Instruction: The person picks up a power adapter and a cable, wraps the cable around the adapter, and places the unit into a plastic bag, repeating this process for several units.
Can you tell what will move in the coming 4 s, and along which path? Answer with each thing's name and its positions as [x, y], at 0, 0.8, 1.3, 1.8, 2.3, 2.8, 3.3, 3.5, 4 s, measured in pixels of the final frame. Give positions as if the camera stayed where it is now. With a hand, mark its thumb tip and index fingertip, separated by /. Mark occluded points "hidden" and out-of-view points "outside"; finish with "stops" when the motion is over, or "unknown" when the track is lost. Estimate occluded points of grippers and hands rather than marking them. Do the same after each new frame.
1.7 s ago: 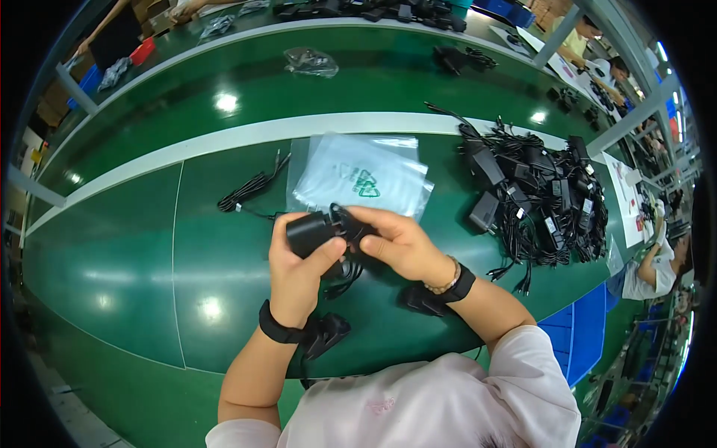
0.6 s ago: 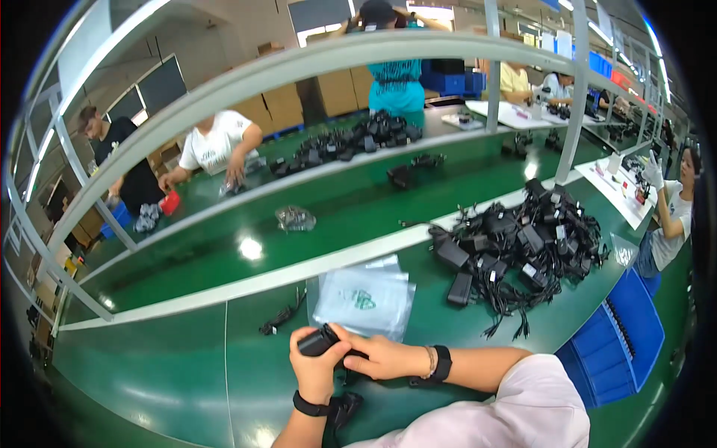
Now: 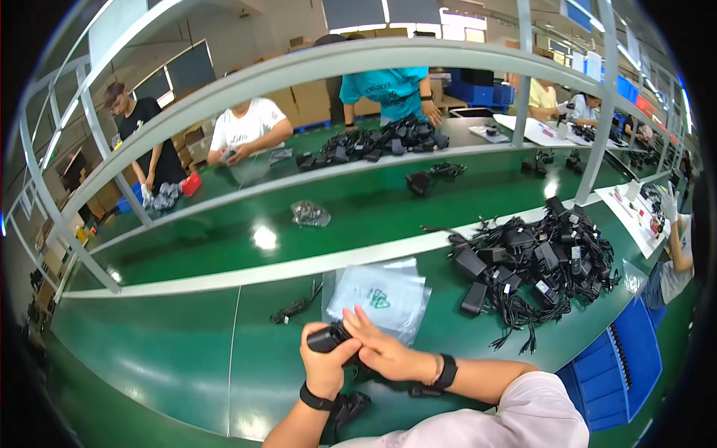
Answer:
black power adapter with cable: [327, 338] [274, 343] [324, 375] [326, 345] [427, 238] [488, 209] [445, 220] [434, 228] [433, 227]
left hand: [356, 341]/[326, 326] [316, 336]/[272, 327] [366, 370]/[320, 354] [355, 341]/[324, 331] [401, 336]/[388, 322] [407, 320]/[395, 319] [414, 319]/[403, 318] [421, 323]/[407, 322] [406, 305]/[398, 306]
right hand: [360, 350]/[345, 320] [355, 342]/[350, 357] [359, 337]/[347, 339] [361, 345]/[350, 328] [434, 256]/[430, 244] [498, 216]/[488, 206] [457, 230]/[452, 214] [445, 236]/[444, 218] [445, 239]/[445, 215]

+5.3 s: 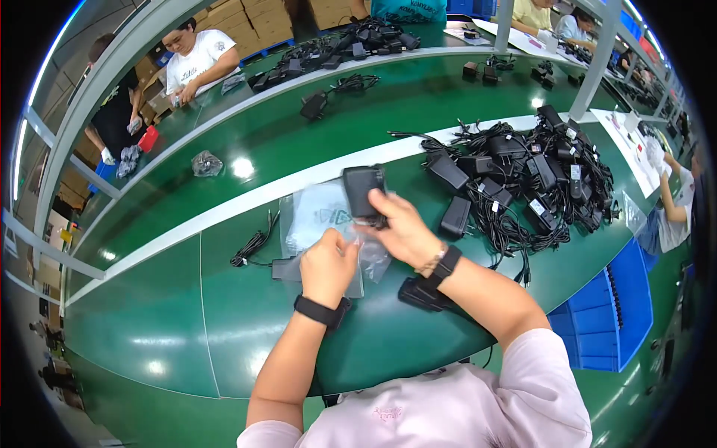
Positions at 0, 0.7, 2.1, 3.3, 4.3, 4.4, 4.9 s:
black power adapter with cable: [363, 192] [373, 204] [299, 214] [291, 225] [275, 267] [270, 265] [262, 270]
clear plastic bag: [334, 237] [338, 242] [265, 228] [283, 224] [280, 263] [276, 264] [267, 251]
left hand: [355, 249]/[339, 249] [343, 236]/[331, 236] [337, 224]/[327, 222] [292, 268]/[264, 263] [289, 267]/[283, 245] [286, 268]/[280, 245] [272, 264]/[266, 248]
right hand: [375, 191]/[359, 194] [377, 209]/[374, 196] [320, 223]/[309, 216] [301, 241]/[289, 178] [293, 265]/[282, 235] [293, 268]/[282, 238] [292, 250]/[290, 217]

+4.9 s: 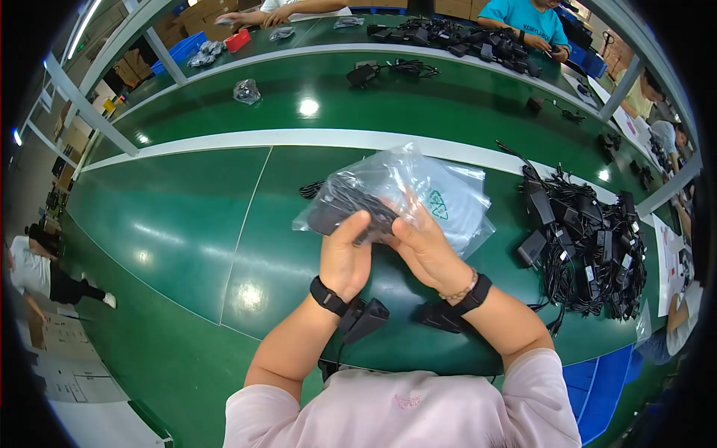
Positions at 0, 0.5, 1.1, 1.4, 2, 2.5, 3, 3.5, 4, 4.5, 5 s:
black power adapter with cable: [342, 215] [382, 226] [382, 240] [437, 110] hidden hidden [423, 83] stops
clear plastic bag: [361, 199] [393, 214] [387, 233] [445, 112] hidden hidden [421, 84] stops
black power adapter with cable: [362, 75] [362, 75] [362, 75] [362, 75] [362, 75] [293, 87] [350, 79] [600, 199] [597, 235] stops
black power adapter with cable: hidden hidden hidden hidden hidden hidden hidden hidden hidden [650, 181] [689, 173]
left hand: [367, 216]/[365, 196] [390, 225]/[383, 203] [353, 212]/[355, 206] [298, 196]/[305, 196] [257, 215]/[268, 214] [273, 224]/[283, 224] [265, 216]/[274, 214] [265, 206]/[274, 209] [292, 198]/[302, 201] [286, 206]/[296, 210] [363, 218]/[369, 204]
right hand: [404, 212]/[403, 177] [415, 216]/[408, 205] [397, 217]/[388, 207] [446, 107]/[440, 99] [397, 80]/[401, 58] [361, 75]/[367, 55] [410, 55]/[409, 56] [632, 190]/[634, 188] [614, 247]/[625, 218] [647, 194]/[649, 187] [689, 206]/[675, 171]

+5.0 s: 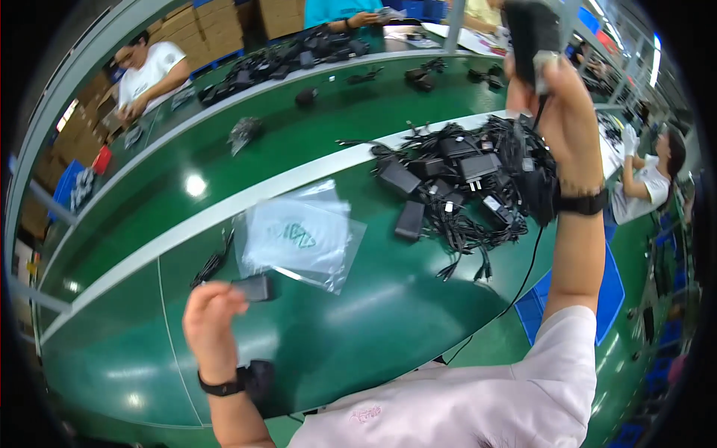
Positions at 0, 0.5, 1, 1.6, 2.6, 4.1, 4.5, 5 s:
black power adapter with cable: [532, 39] [216, 268] [249, 286] [271, 277] [255, 299] [475, 97] [408, 109] [330, 213]
left hand: [218, 297]/[221, 281] [174, 283]/[202, 234] [254, 277]/[244, 262] [288, 279]/[266, 268] [281, 299]/[248, 284] [329, 245]/[320, 250] [334, 269]/[323, 274] [324, 263]/[307, 268]
right hand: [551, 72]/[514, 51] [298, 299]/[277, 290] [285, 236]/[276, 247] [287, 276]/[275, 250] [282, 254]/[270, 258] [515, 114]/[497, 88] [437, 109]/[421, 90] [339, 214]/[330, 212]

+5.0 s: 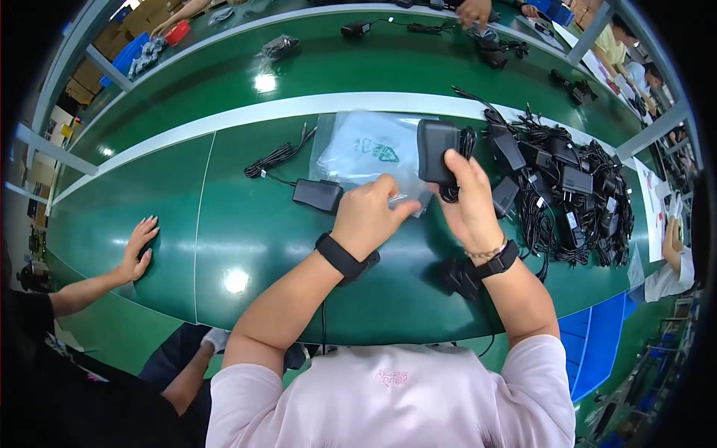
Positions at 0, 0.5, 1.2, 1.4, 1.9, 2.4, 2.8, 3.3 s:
black power adapter with cable: [440, 152] [408, 190] [398, 148] [396, 141] [388, 130] [436, 132] [388, 165] [358, 191]
clear plastic bag: [375, 157] [363, 149] [363, 108] [350, 99] [365, 128] [408, 115] [385, 163] [361, 186]
left hand: [408, 199]/[388, 197] [381, 161]/[373, 169] [403, 182]/[385, 186] [406, 193]/[388, 201] [445, 209]/[431, 193] [347, 148]/[329, 130] [378, 168]/[376, 148] [359, 198]/[359, 170]
right hand: [451, 158]/[438, 151] [411, 206]/[422, 172] [403, 169]/[399, 138] [404, 160]/[399, 118] [398, 142]/[410, 104] [455, 147]/[447, 120] [399, 187]/[391, 151] [376, 196]/[380, 164]

